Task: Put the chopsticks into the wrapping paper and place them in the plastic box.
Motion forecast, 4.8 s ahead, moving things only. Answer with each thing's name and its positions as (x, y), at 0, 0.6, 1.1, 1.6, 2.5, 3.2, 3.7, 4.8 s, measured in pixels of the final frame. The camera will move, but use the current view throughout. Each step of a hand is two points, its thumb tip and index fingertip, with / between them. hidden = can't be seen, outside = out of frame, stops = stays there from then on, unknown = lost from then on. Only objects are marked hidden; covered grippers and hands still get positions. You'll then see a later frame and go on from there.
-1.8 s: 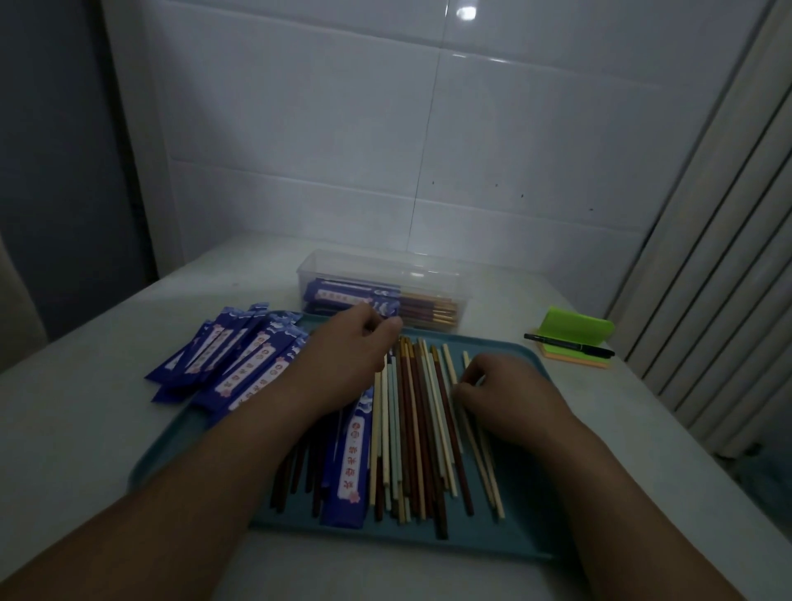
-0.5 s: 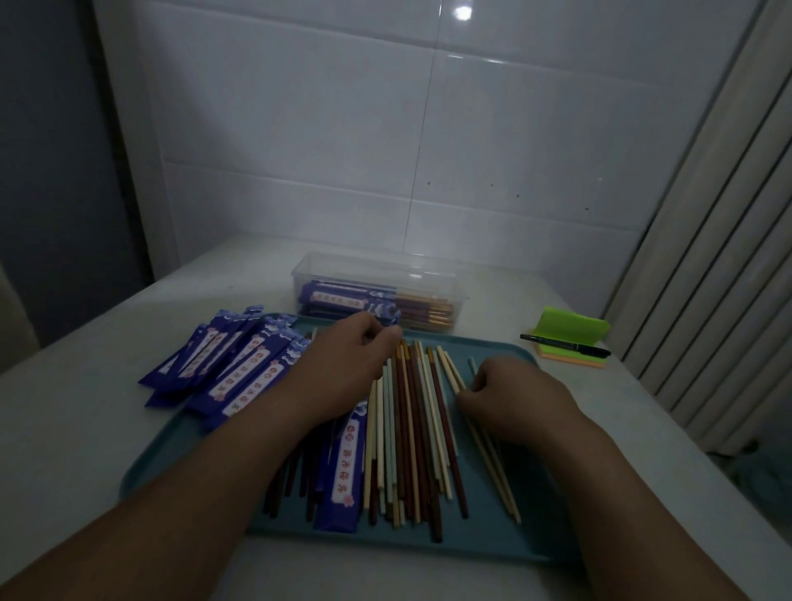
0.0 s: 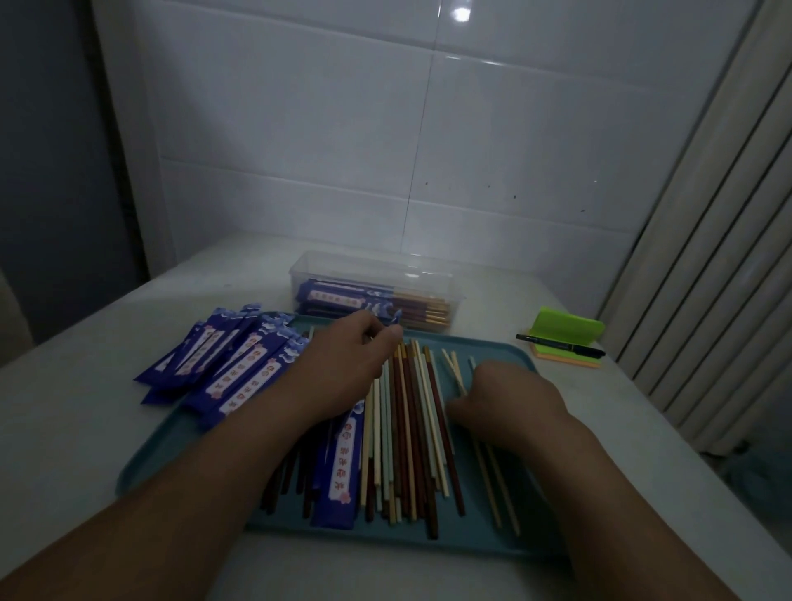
pair of light wooden chopsticks: (479, 444) (495, 361) (483, 324) (486, 319) (545, 308) (519, 302) (480, 319) (424, 350)
blue paper chopstick sleeve: (394, 318) (372, 354) (402, 351) (388, 341) (391, 355) (389, 360) (403, 352) (387, 368)
left hand: (397, 321)/(385, 347) (401, 334)/(410, 348) (432, 362)/(416, 392) (417, 348)/(406, 382) (419, 368)/(395, 362) (416, 363)/(393, 377) (428, 356)/(412, 368) (404, 350)/(393, 376)
right hand: (447, 396)/(472, 392) (500, 334)/(494, 345) (481, 313)/(473, 326) (458, 312)/(448, 329) (503, 297)/(495, 314) (480, 300)/(471, 320) (440, 317)/(435, 340) (497, 303)/(468, 305)

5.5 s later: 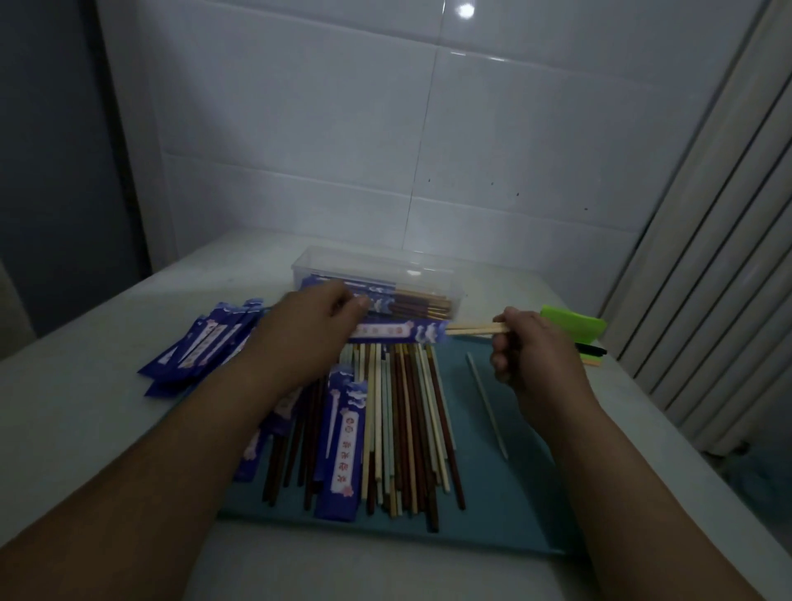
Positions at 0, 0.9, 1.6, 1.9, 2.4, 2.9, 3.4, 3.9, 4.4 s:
pair of light wooden chopsticks: (452, 331) (435, 270) (397, 285) (397, 285) hidden hidden hidden hidden hidden
blue paper chopstick sleeve: (390, 331) (383, 263) (352, 276) stops
blue paper chopstick sleeve: (345, 450) (345, 450) (345, 450) (345, 450) (345, 450) (345, 450) (345, 450) (339, 452) (335, 388)
left hand: (367, 294)/(356, 319) (296, 243)/(299, 226) (308, 257)/(314, 249) (367, 312)/(364, 325) (394, 373)/(376, 362) (391, 363)/(380, 361) (366, 338)/(354, 351) (382, 395)/(338, 402) (376, 329)/(372, 341)
right hand: (505, 312)/(494, 323) (483, 270)/(473, 275) (430, 255)/(446, 280) (467, 312)/(466, 330) (437, 371)/(447, 370) (443, 372)/(456, 395) (431, 381)/(465, 388) (428, 387)/(467, 395) (457, 389)/(470, 386)

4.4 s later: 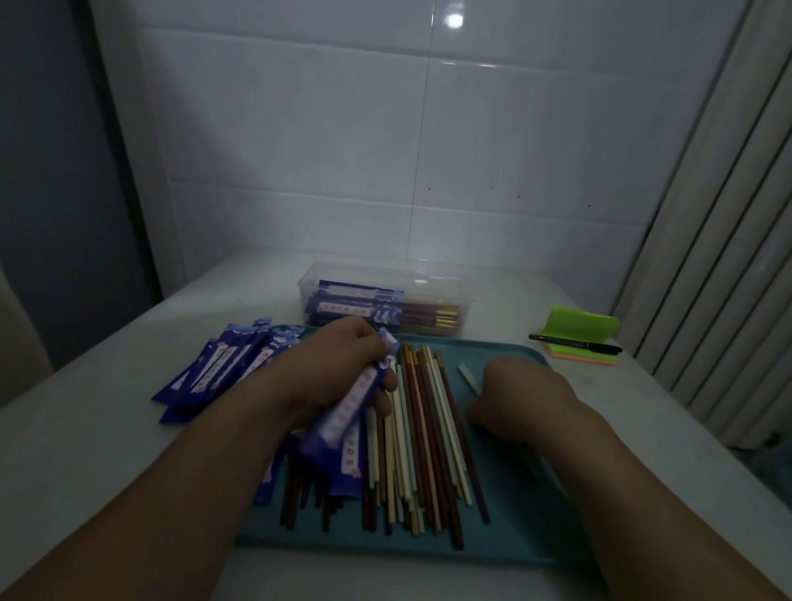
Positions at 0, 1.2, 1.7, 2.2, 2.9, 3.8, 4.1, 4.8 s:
pair of pale green chopsticks: (489, 405) (482, 325) (478, 320) (475, 320) (508, 307) (450, 333) (434, 348) (474, 338)
blue paper chopstick sleeve: (349, 404) (354, 409) (353, 393) (354, 389) (354, 395) (359, 404) (357, 405) (413, 353)
left hand: (386, 342)/(383, 354) (423, 349)/(414, 377) (406, 337)/(410, 355) (398, 330)/(412, 353) (412, 339)/(407, 359) (414, 358)/(417, 383) (414, 360)/(417, 387) (416, 370)/(414, 351)
right hand: (472, 398)/(486, 394) (484, 304)/(469, 315) (475, 306)/(464, 309) (474, 305)/(464, 311) (507, 292)/(497, 297) (465, 306)/(453, 317) (486, 311)/(472, 317) (483, 325)/(463, 334)

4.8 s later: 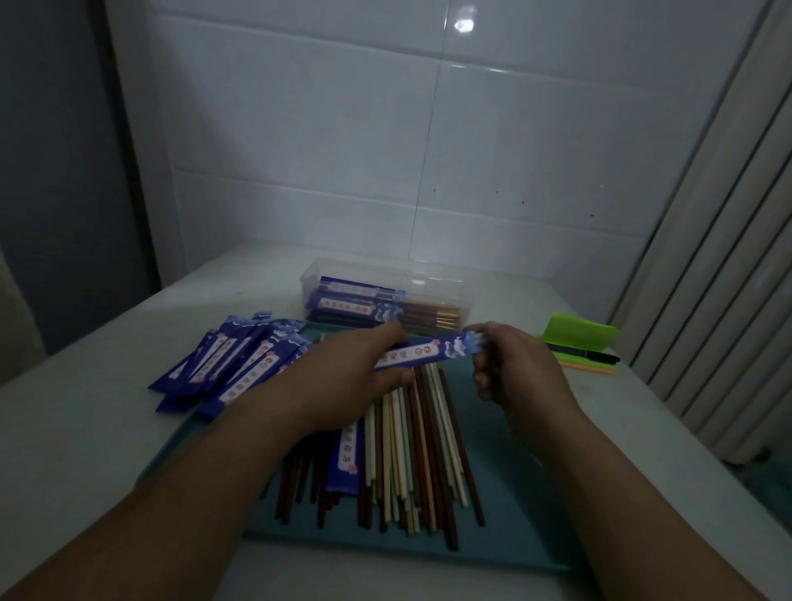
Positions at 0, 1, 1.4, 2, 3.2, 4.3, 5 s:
pair of pale green chopsticks: (475, 341) (471, 342) (447, 276) hidden hidden hidden hidden
blue paper chopstick sleeve: (415, 353) (417, 338) (398, 270) (362, 296) hidden hidden hidden
pair of light wooden chopsticks: hidden hidden hidden hidden (388, 404) (468, 347) (483, 306)
left hand: (416, 370)/(415, 351) (340, 289)/(336, 254) (316, 283)/(318, 254) (331, 294)/(339, 277) (411, 393)/(378, 391) (394, 342)/(397, 360) (375, 291)/(373, 338)
right hand: (485, 328)/(464, 337) (475, 336)/(464, 339) (444, 281)/(441, 281) (445, 273)/(449, 278) (413, 367)/(416, 380) (501, 329)/(489, 338) (504, 289)/(480, 310)

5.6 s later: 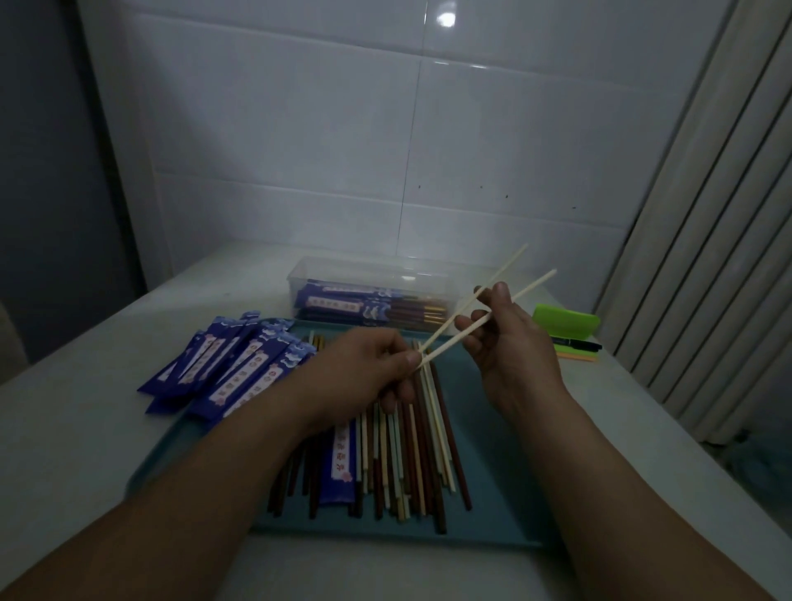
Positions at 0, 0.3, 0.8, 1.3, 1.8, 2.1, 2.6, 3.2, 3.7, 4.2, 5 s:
pair of light wooden chopsticks: (480, 312) (488, 306) (496, 323) (493, 322) (491, 322) (490, 324) (480, 323) (510, 311) (501, 308) (455, 325) (413, 357)
blue paper chopstick sleeve: (340, 449) (340, 449) (340, 449) (353, 441) (345, 412) (361, 372) (384, 339) (388, 349) (395, 346) (374, 376) (366, 382)
left hand: (415, 350)/(415, 368) (399, 327)/(411, 354) (364, 366)/(332, 377) (371, 392)/(333, 393) (370, 341)/(359, 363) (390, 345)/(381, 362) (414, 336)/(401, 359) (416, 357)/(404, 354) (412, 346)/(402, 353) (397, 350)/(393, 366) (393, 356)/(391, 372)
right hand: (494, 284)/(472, 291) (465, 285)/(444, 310) (470, 310)/(453, 326) (466, 309)/(447, 327) (466, 308)/(448, 327) (471, 306)/(454, 326) (465, 305)/(456, 323) (484, 294)/(474, 315) (469, 295)/(451, 318) (467, 290)/(445, 320) (485, 312)/(465, 319)

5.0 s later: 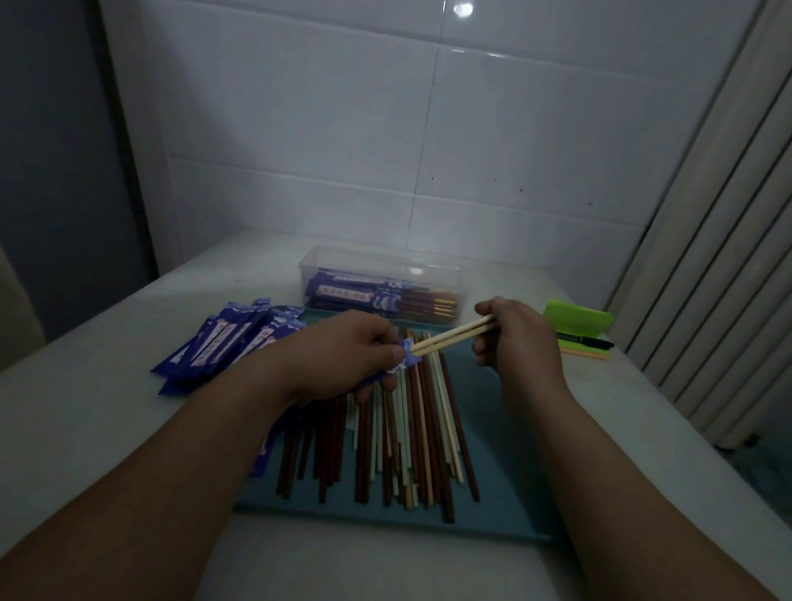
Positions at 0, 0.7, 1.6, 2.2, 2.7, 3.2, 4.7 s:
pair of light wooden chopsticks: (423, 348) (416, 345) (436, 313) (403, 266) (407, 303) stops
blue paper chopstick sleeve: (377, 371) (383, 362) (381, 308) (352, 271) (359, 292) stops
blue paper chopstick sleeve: (315, 389) (315, 389) (315, 389) (315, 389) (315, 389) hidden (372, 330)
left hand: (404, 346)/(401, 362) (399, 333)/(390, 357) (370, 301)/(369, 256) (314, 284)/(319, 242) (320, 284)/(324, 244) (369, 340)/(357, 322) (378, 330)/(361, 338)
right hand: (498, 305)/(477, 312) (462, 311)/(455, 330) (493, 306)/(479, 309) (445, 258)/(438, 268) (433, 271)/(438, 283) (457, 300)/(452, 318) (418, 371)/(436, 386)

